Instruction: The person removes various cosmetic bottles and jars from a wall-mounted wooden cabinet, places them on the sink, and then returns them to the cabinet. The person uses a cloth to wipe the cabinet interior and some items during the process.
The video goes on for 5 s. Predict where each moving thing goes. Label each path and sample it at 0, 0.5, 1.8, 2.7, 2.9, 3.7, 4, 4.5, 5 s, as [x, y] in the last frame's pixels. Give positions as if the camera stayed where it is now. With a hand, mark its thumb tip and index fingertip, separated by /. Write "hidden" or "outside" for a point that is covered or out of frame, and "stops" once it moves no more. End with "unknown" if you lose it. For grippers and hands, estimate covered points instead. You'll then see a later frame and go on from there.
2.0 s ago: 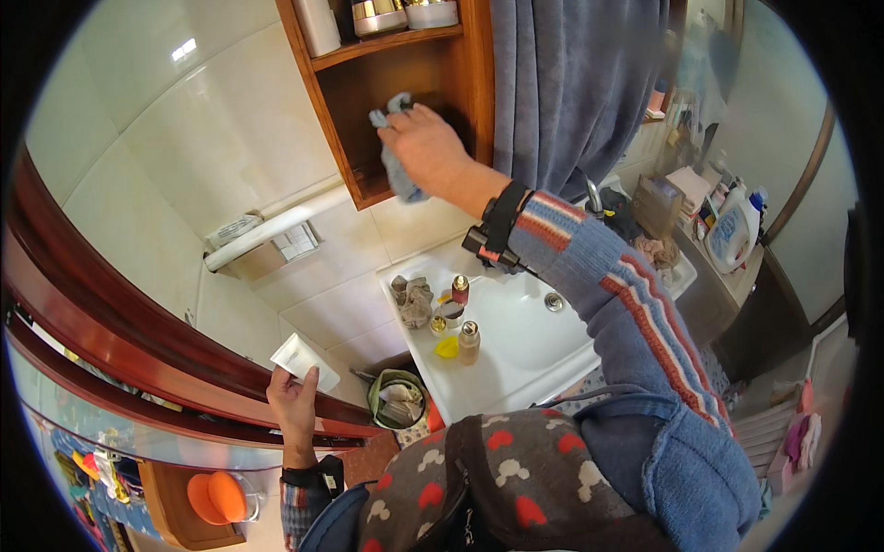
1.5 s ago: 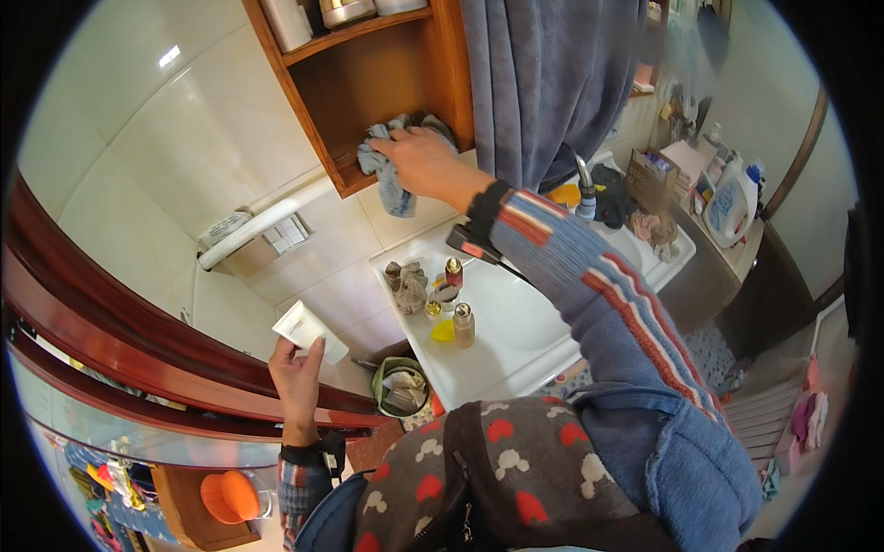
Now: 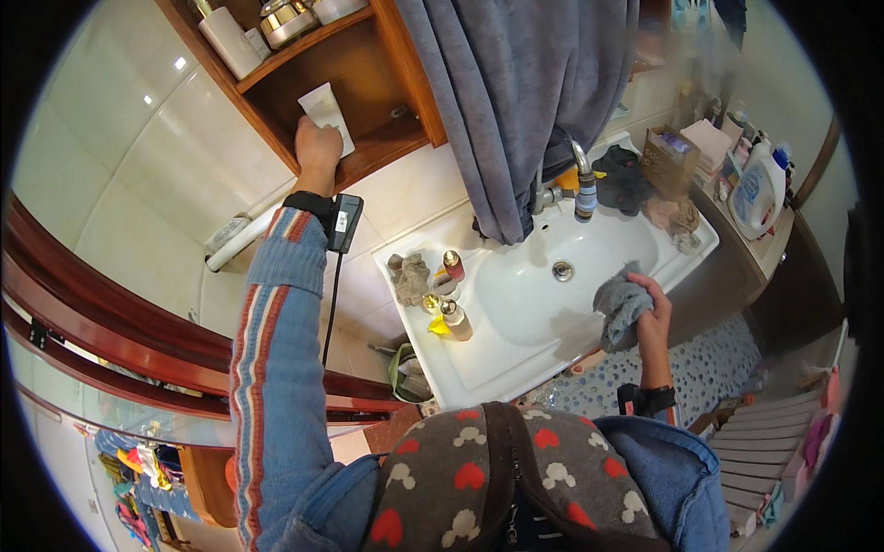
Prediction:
grey-blue cleaning cloth: [620, 306] [614, 318] [604, 327] [599, 328] [590, 330] [577, 335] stops
tall beige bottle with metallic cap: [456, 320] [456, 320] [456, 320] [456, 320] [455, 317] [369, 164] [336, 118] [327, 115] [325, 115]
left hand: [328, 125]/[314, 122] [327, 142]/[296, 127] [339, 159]/[349, 141] [433, 326]/[428, 286] [454, 336]/[446, 294] [377, 160]/[355, 155] [346, 91]/[321, 99] [341, 92]/[316, 95] [333, 97]/[290, 82]
right hand: [639, 309]/[628, 278] [634, 320]/[623, 291] [623, 331]/[610, 303] [615, 327]/[600, 303] [607, 327]/[591, 306] [591, 332]/[578, 313] stops

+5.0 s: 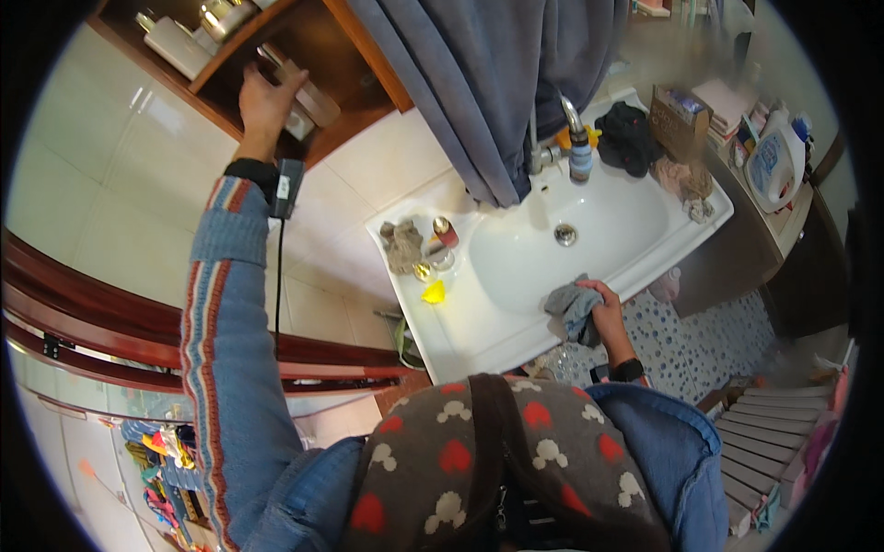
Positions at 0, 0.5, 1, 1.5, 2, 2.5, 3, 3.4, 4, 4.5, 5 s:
tall beige bottle with metallic cap: [305, 90] [284, 82] stops
small white dropper bottle with gold cap: [424, 272] [424, 272] [427, 270] [425, 270] [356, 165] [345, 93] stops
small yellow plastic cup: [434, 293] [434, 293] [434, 293] [434, 293] [434, 293] [434, 293] [434, 293] [434, 293] [436, 287] [434, 288] [446, 306]
left hand: [305, 72]/[262, 64] [362, 195]/[351, 166] [433, 278]/[422, 257] [432, 276]/[423, 262] [368, 174]/[352, 155] [351, 91]/[334, 80] [337, 85]/[329, 54] [354, 86]/[343, 68] [445, 294]/[427, 283] stops

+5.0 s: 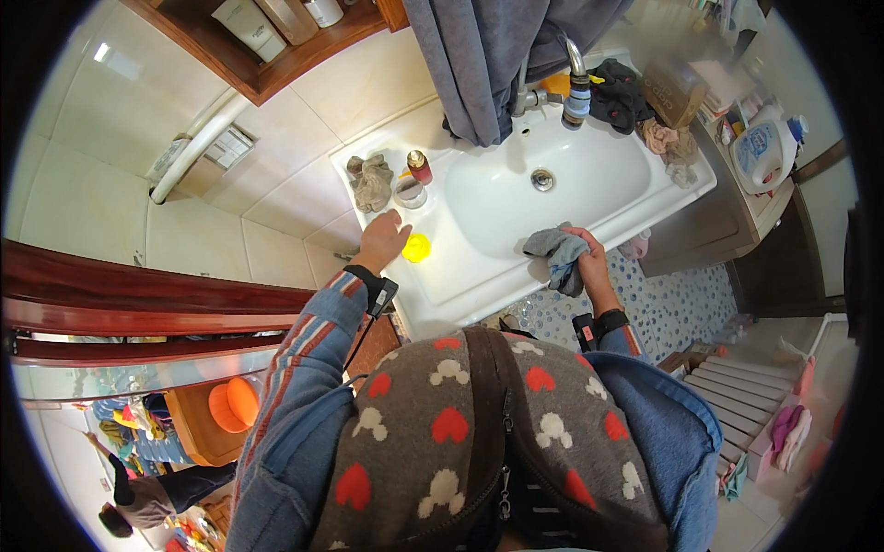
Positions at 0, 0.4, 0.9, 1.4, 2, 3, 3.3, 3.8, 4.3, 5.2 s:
squat cream jar with rose-gold lid: [410, 190] [410, 192] [410, 194] [330, 9] [347, 9] stops
red bottle with gold cap: [418, 167] [418, 167] [418, 167] [418, 167] [418, 167] [419, 166] [414, 171] [262, 62] [263, 49] [258, 46]
left hand: [410, 232]/[398, 224] [424, 200]/[403, 181] [418, 202]/[401, 192] [339, 18]/outside [351, 15]/outside [432, 177]/[415, 157] [424, 173]/[410, 164] [275, 56]/[248, 57] [270, 30]/[237, 36] [265, 44]/[240, 6]

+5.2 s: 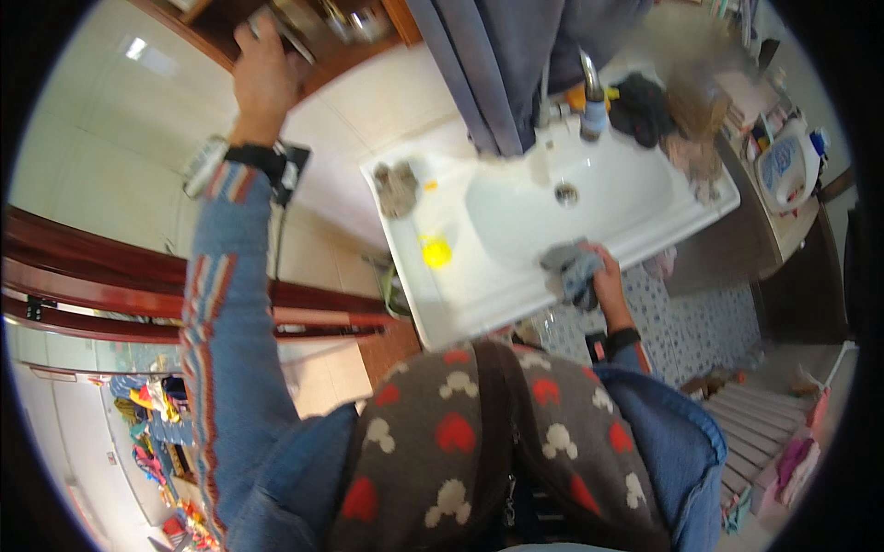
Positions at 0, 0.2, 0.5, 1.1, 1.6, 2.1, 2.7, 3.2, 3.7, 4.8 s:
round gold jar with ornate lid: outside outside outside outside hidden hidden [402, 180] [434, 208] stops
left hand: [294, 56]/[269, 20] [293, 60]/[267, 22] [243, 33]/[231, 21] outside outside unknown

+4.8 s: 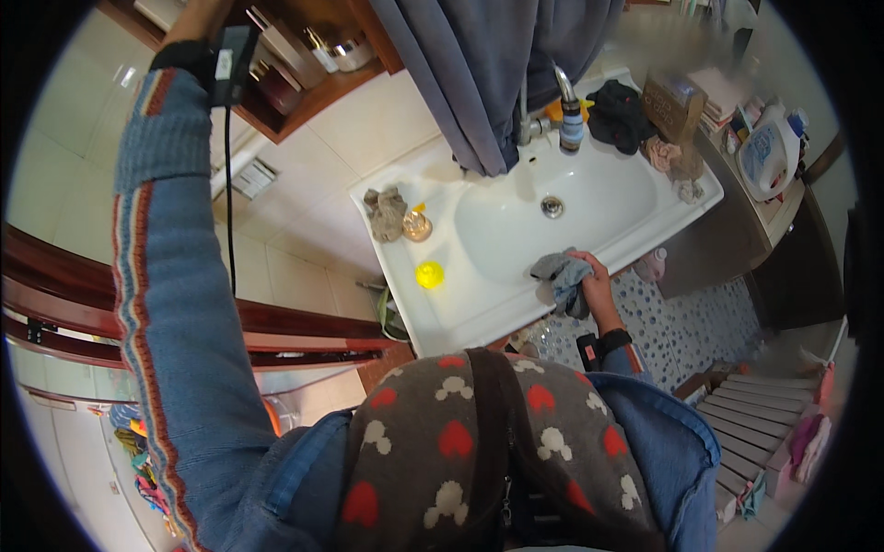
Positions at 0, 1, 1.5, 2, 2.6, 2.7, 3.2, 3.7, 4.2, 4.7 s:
white jar with gold lid: hidden hidden [346, 181] [407, 246] [414, 247] stops

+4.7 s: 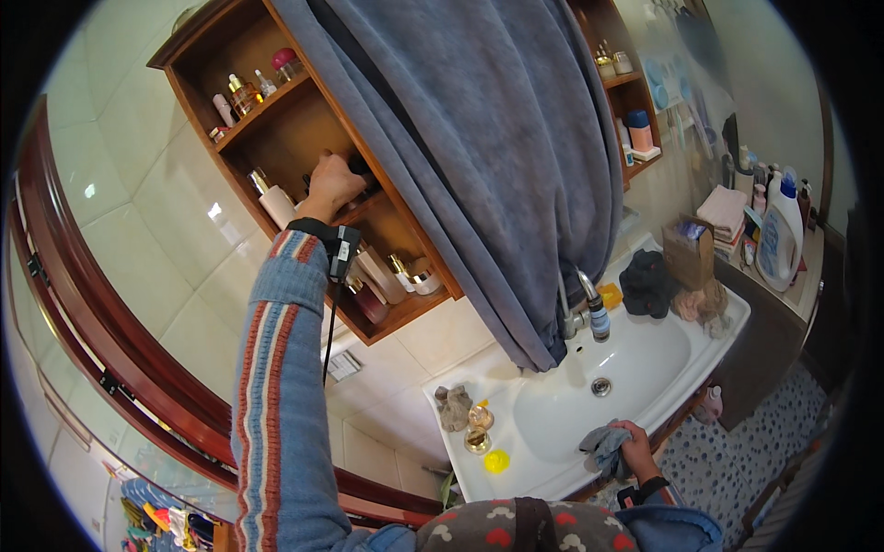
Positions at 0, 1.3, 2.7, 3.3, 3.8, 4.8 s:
grey-blue cleaning cloth: [605, 447] [610, 448] [500, 397] stops
black jar: [362, 172] [459, 391] [516, 439] [506, 442] stops
black dropper bottle: [321, 198] [321, 198] [321, 198] [321, 198] [331, 193] [339, 182]
left hand: [370, 175]/[352, 162] [465, 401]/[460, 374] [518, 457]/[519, 431] [401, 372]/[387, 347] [378, 483]/[368, 467] [354, 508]/[348, 498]
right hand: [620, 438]/[609, 429] [626, 436]/[613, 426] [518, 416]/[496, 399] [428, 304]/[411, 296] [329, 197]/[341, 171] [327, 195]/[342, 160]

